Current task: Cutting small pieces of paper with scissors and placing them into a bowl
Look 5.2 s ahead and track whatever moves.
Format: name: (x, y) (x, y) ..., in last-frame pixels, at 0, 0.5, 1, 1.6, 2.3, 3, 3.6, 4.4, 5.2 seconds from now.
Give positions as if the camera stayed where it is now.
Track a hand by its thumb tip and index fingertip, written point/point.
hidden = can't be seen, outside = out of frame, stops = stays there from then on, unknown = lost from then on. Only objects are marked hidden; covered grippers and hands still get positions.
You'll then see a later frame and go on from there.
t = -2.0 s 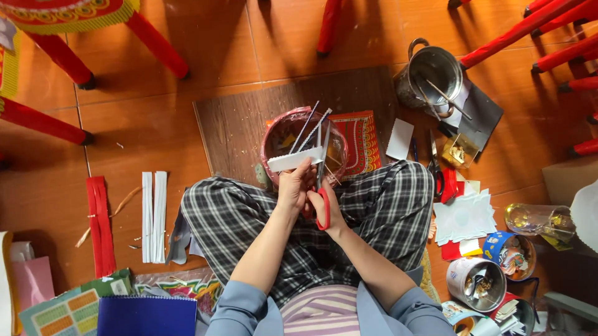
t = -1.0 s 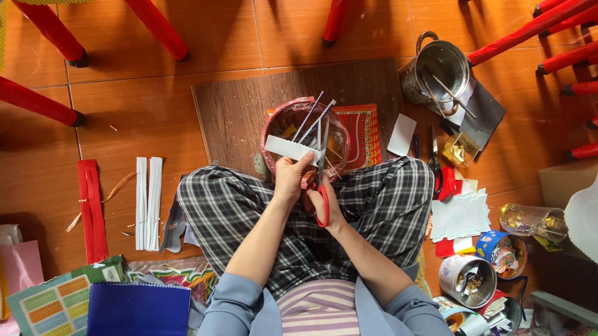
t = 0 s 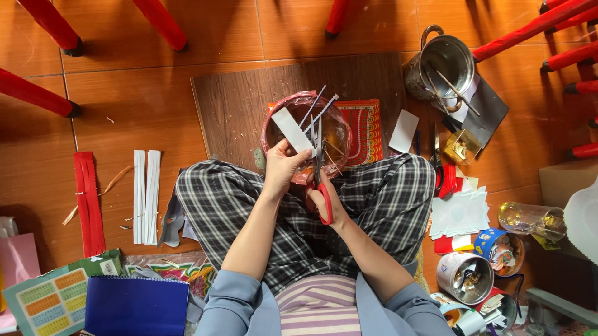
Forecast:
white paper strip: (293, 133) (298, 130) (301, 131) (306, 135) (308, 142) (304, 145) (305, 146) (306, 154) (308, 155)
left hand: (313, 149)/(305, 141) (312, 153)/(303, 139) (312, 158)/(304, 139) (310, 162)/(306, 139) (308, 170)/(307, 142) (305, 151)/(302, 148) (311, 152)/(305, 154) (305, 142)/(301, 145) (305, 140)/(304, 145)
right hand: (309, 188)/(307, 181) (308, 191)/(304, 181) (309, 194)/(306, 184) (309, 198)/(304, 187) (313, 196)/(307, 187) (313, 196)/(306, 187) (306, 199)/(300, 188) (303, 192)/(298, 187) (307, 194)/(303, 193)

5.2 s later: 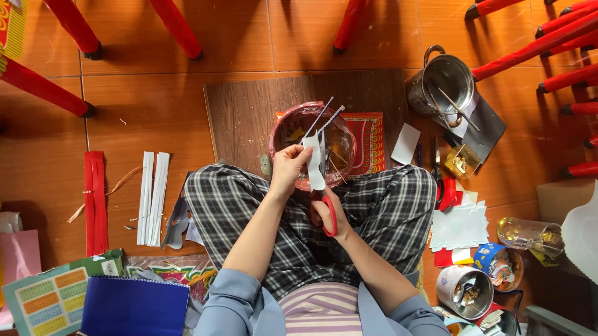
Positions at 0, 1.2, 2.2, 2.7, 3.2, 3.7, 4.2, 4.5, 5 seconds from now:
red-handled scissors: (324, 189) (323, 185) (327, 189) (327, 187) (330, 193) (338, 160) (347, 150) (327, 179) (322, 179)
white paper strip: (314, 162) (308, 178) (299, 176) (296, 176) (296, 176) (310, 185) (313, 163) (304, 157) (306, 162)
left hand: (312, 147)/(311, 152) (320, 159)/(314, 163) (316, 160)/(315, 156) (311, 167)/(313, 163) (314, 165)/(312, 163) (331, 169)/(328, 167) (320, 158)/(317, 158) (311, 148)/(308, 147) (315, 153)/(311, 155)
right hand: (313, 199)/(309, 199) (315, 203)/(311, 198) (318, 201)/(316, 189) (326, 208)/(321, 190) (325, 202)/(322, 189) (318, 177)/(327, 160) (328, 163)/(335, 152) (317, 184)/(315, 177) (313, 186)/(311, 178)

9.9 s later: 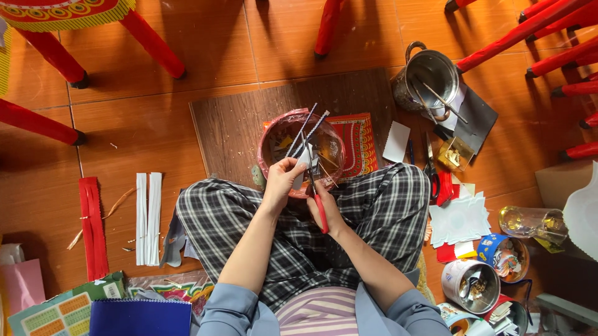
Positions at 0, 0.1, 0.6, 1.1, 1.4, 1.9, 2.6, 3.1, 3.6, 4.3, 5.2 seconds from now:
white paper strip: (302, 168) (302, 168) (300, 168) (300, 169) (303, 167) (305, 167) (302, 167) (309, 158) (308, 149) stops

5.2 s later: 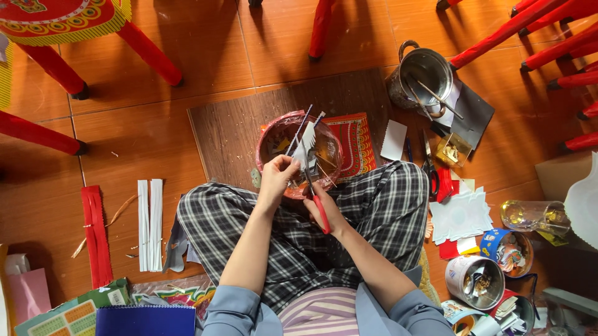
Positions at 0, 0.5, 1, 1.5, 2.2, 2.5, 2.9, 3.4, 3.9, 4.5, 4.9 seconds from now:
red-handled scissors: (312, 189) (311, 188) (312, 190) (313, 191) (315, 189) (316, 190) (314, 190) (315, 195) (318, 194) (329, 178) (328, 156)
white paper strip: (304, 147) (302, 143) (305, 146) (305, 144) (308, 146) (307, 148) (303, 149) (282, 136) (280, 137) (294, 142) (302, 145)
left hand: (301, 162)/(299, 164) (302, 160)/(300, 162) (306, 163)/(304, 164) (302, 159)/(300, 162) (302, 166)/(300, 162) (300, 167)/(297, 162) (299, 167)/(297, 165) (287, 154)/(285, 153) (284, 153)/(283, 150) (296, 160)/(296, 154) (303, 164)/(303, 159)
right hand: (303, 202)/(300, 196) (301, 198)/(301, 192) (306, 201)/(304, 194) (302, 200)/(298, 193) (312, 203)/(305, 191) (315, 206)/(308, 194) (314, 204)/(308, 193) (310, 208)/(305, 198) (313, 211)/(310, 205) (313, 190)/(314, 180) (314, 172)/(317, 153)

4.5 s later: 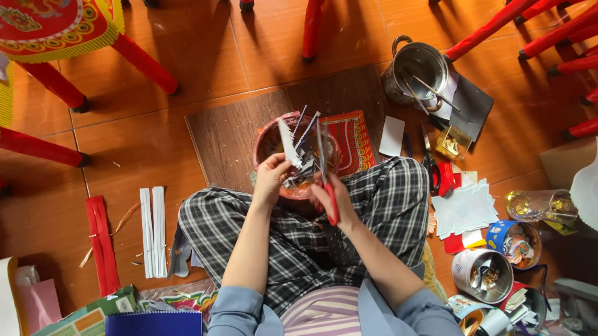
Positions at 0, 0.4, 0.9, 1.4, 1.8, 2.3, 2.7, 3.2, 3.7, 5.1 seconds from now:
red-handled scissors: (325, 177) (323, 155) (321, 158) (324, 159) (319, 162) (322, 160) (313, 182) (303, 187) (305, 187) (307, 189)
white paper strip: (289, 144) (297, 146) (306, 151) (310, 154) (306, 154) (310, 152) (274, 136) (285, 139) (291, 142) (292, 143)
left hand: (292, 161)/(291, 155) (299, 165)/(299, 159) (310, 172)/(307, 165) (303, 166)/(303, 163) (304, 170)/(303, 169) (309, 171)/(305, 173) (279, 153)/(277, 153) (286, 156)/(283, 158) (293, 161)/(289, 162) (293, 160)/(290, 162)
right hand: (309, 190)/(310, 181) (310, 172)/(312, 153) (309, 171)/(314, 156) (311, 178)/(316, 161) (300, 171)/(311, 157) (306, 171)/(315, 158) (306, 192)/(305, 183) (296, 192)/(293, 186) (303, 197)/(299, 185) (298, 196)/(297, 184)

